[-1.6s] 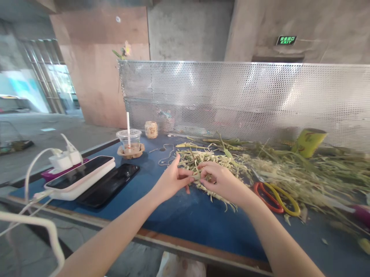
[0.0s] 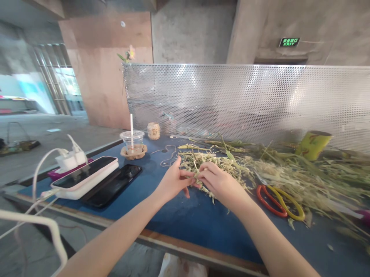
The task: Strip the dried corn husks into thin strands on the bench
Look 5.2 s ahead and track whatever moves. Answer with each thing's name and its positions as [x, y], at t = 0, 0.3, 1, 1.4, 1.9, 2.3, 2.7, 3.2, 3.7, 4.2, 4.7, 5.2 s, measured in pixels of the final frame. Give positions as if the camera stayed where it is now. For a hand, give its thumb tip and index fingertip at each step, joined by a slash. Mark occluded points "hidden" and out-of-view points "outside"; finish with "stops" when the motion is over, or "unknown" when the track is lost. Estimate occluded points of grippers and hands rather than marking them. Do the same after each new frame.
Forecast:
pale green corn husk piece: [197, 177] [197, 177] [196, 177] [196, 175] [195, 168] [194, 166] [195, 165] [195, 166] [197, 168] [199, 173] stops
left hand: [199, 179]/[177, 155] [198, 179]/[176, 157] [199, 180]/[177, 157] [199, 177]/[178, 157] [192, 169]/[179, 155] [191, 169]/[186, 155] [192, 168]/[194, 165] [192, 170]/[192, 159] [194, 173]/[185, 153] [196, 176]/[170, 143] [196, 178]/[173, 146] [201, 177]/[176, 147]
right hand: [204, 179]/[198, 182] [206, 180]/[201, 184] [201, 181]/[196, 185] [202, 177]/[190, 166] [199, 172]/[197, 174] [196, 173]/[192, 172] [199, 173]/[203, 158] [198, 175]/[205, 159] [199, 178]/[197, 159] [194, 180]/[192, 180] [203, 167]/[205, 176] [202, 170]/[206, 175]

